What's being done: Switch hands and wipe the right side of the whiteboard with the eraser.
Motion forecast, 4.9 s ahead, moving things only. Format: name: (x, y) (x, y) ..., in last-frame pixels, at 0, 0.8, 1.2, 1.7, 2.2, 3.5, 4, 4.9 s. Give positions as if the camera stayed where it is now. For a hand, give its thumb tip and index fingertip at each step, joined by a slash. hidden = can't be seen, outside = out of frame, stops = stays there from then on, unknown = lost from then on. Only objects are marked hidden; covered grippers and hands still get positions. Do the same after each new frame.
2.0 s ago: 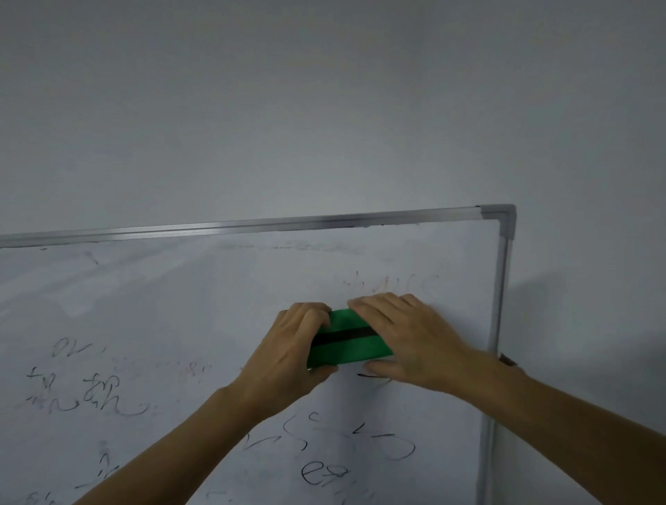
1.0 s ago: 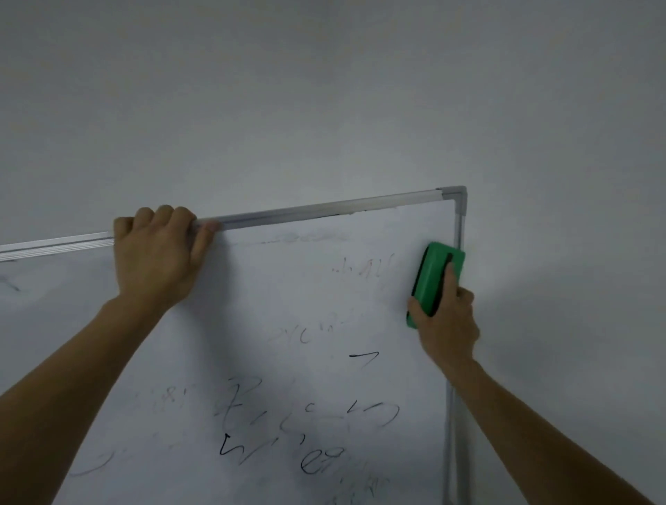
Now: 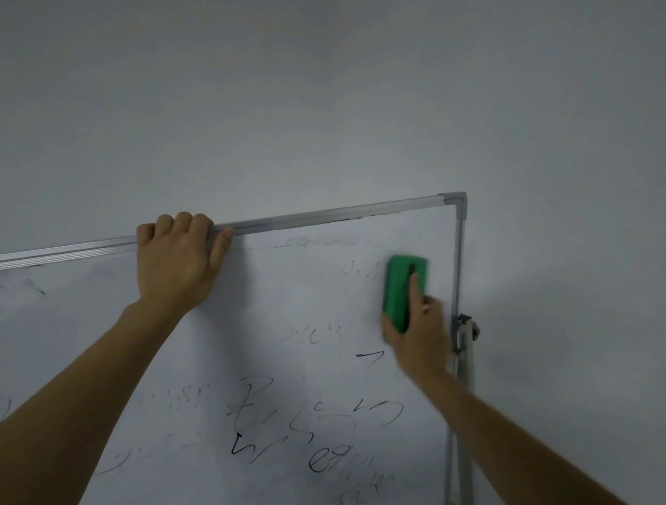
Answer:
green whiteboard eraser: (405, 298) (369, 315) (323, 348) (289, 353) (322, 332) (386, 350) (366, 355) (306, 372)
left hand: (226, 227)/(197, 233) (218, 230)/(193, 233) (216, 228)/(193, 235) (210, 227)/(194, 237) (204, 231)/(190, 237) (204, 231)/(183, 226) stops
right hand: (382, 316)/(418, 275) (365, 346)/(375, 294) (317, 382)/(326, 325) (285, 390)/(294, 332) (303, 358)/(332, 310) (364, 360)/(406, 332) (344, 362)/(388, 336) (281, 393)/(320, 348)

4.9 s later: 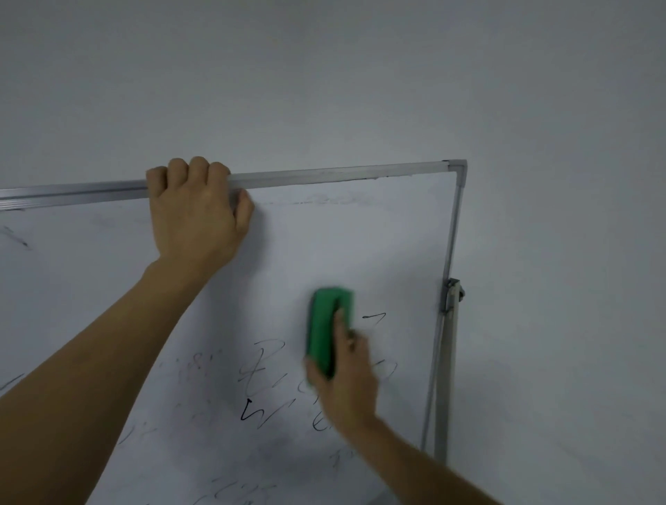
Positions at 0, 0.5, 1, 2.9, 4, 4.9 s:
green whiteboard eraser: (330, 333) (362, 316) (399, 307) (311, 385) (337, 376) (355, 355)
left hand: (235, 184)/(206, 179) (151, 167)/(119, 195) (147, 169)/(105, 194) (108, 161)/(94, 191) (136, 191)/(109, 208) (286, 163)/(248, 175)
right hand: (305, 356)/(342, 310) (340, 330)/(381, 298) (378, 317)/(419, 293) (285, 393)/(333, 353) (316, 385)/(357, 352) (335, 360)/(376, 340)

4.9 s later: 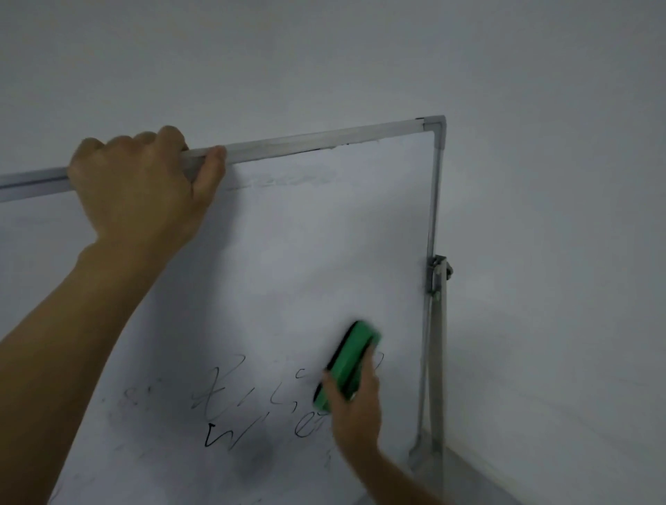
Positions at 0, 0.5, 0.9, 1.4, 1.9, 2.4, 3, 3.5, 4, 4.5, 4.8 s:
green whiteboard eraser: (347, 367) (349, 358) (373, 336) (310, 365) (265, 398) (197, 451) (257, 391) (206, 393) (176, 409) (131, 463) (113, 451)
left hand: (215, 137)/(166, 159) (211, 141)/(164, 158) (171, 149)/(140, 159) outside outside outside outside outside outside outside outside
right hand: (323, 376)/(371, 345) (328, 368)/(372, 337) (350, 347)/(393, 315) (291, 387)/(327, 339) (243, 418)/(285, 369) (177, 495)/(203, 419) (235, 413)/(272, 360) (181, 414)/(228, 353) (165, 442)/(184, 373) (122, 503)/(123, 432) (74, 487)/(123, 415)

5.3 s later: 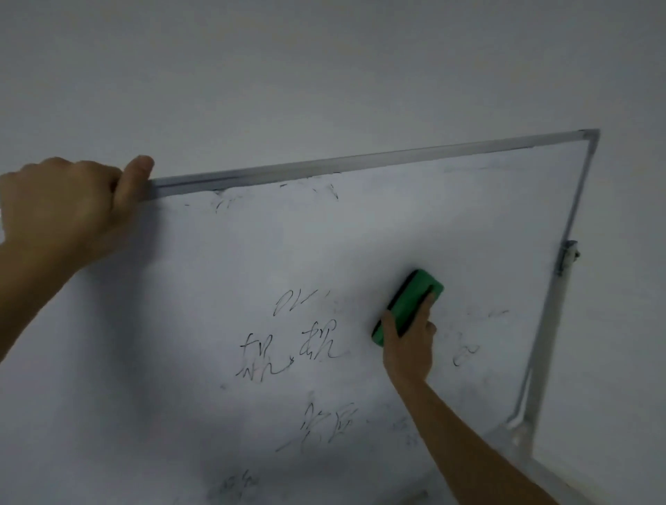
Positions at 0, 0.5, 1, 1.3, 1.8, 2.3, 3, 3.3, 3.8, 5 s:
green whiteboard eraser: (408, 307) (397, 313) (380, 312) (266, 380) (234, 379) (236, 360) (245, 397) (268, 352) (311, 346) (271, 402)
left hand: (152, 157)/(128, 204) (136, 152)/(110, 206) (118, 152)/(96, 201) (119, 152)/(99, 202) (123, 153)/(102, 199) (118, 152)/(99, 199) (100, 161)/(78, 207) (77, 174)/(75, 195) (87, 171)/(82, 195) (84, 172)/(76, 193)
right hand: (388, 311)/(437, 291) (378, 303)/(430, 293) (356, 310)/(408, 290) (244, 406)/(282, 350) (220, 410)/(247, 347) (221, 390)/(251, 332) (240, 435)/(248, 365) (243, 381)/(277, 329) (284, 358)/(329, 323) (251, 424)/(289, 373)

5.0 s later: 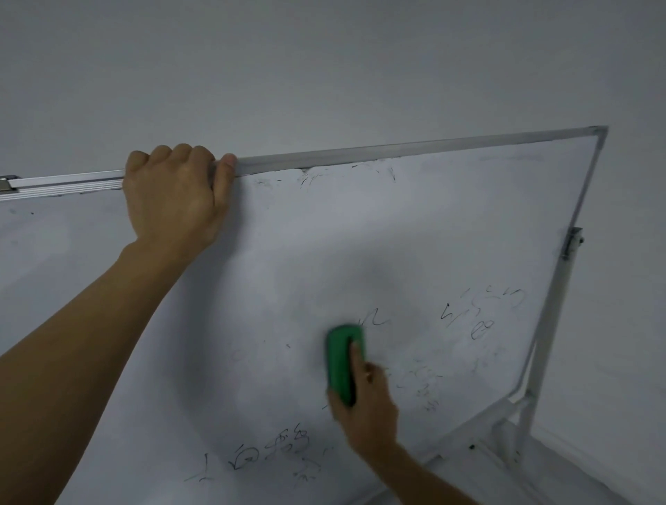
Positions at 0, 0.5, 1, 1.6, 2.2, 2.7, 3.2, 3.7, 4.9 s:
green whiteboard eraser: (346, 368) (362, 360) (384, 356) (345, 362) (303, 409) (356, 372) (393, 350) (415, 336) (316, 357)
left hand: (221, 149)/(196, 170) (218, 148)/(196, 173) (221, 149)/(198, 172) (222, 147)/(197, 172) (214, 147)/(192, 171) (216, 139)/(194, 177) (208, 138)/(190, 179) (223, 143)/(200, 176) outside
right hand: (327, 388)/(361, 342) (341, 369)/(383, 334) (365, 357)/(407, 336) (323, 374)/(362, 331) (278, 424)/(321, 366) (337, 373)/(380, 343) (376, 351)/(414, 328) (395, 339)/(438, 321) (293, 352)/(350, 340)

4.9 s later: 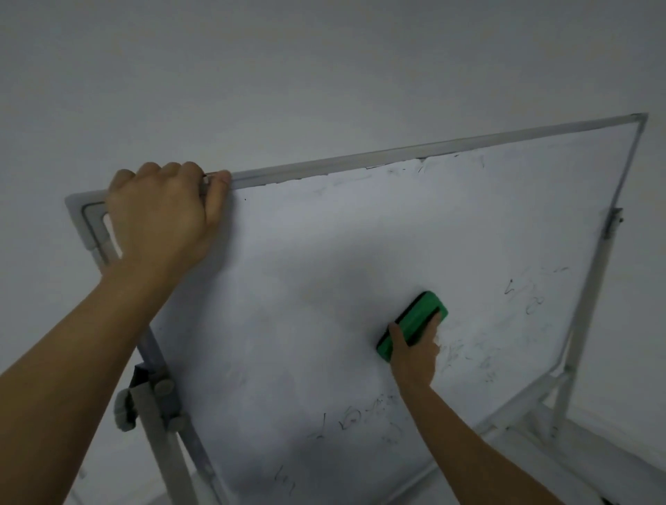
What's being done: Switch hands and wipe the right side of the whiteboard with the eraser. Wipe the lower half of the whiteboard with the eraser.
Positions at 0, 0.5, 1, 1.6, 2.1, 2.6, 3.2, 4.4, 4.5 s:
green whiteboard eraser: (412, 326) (409, 317) (378, 287) (361, 221) (249, 335) (323, 411) (294, 467) (250, 491) (242, 471)
left hand: (214, 166)/(185, 194) (210, 163)/(184, 194) (197, 165)/(177, 197) (120, 170)/(115, 197) (102, 176)/(105, 189) (104, 292)/(50, 270) (163, 378)/(130, 364) (188, 416)/(188, 409) (187, 418)/(183, 420)
right hand: (391, 323)/(442, 310) (387, 315)/(436, 298) (354, 298)/(399, 259) (335, 233)/(386, 191) (257, 359)/(244, 320) (317, 453)/(324, 386) (276, 478)/(313, 435) (233, 488)/(280, 472) (221, 479)/(270, 458)

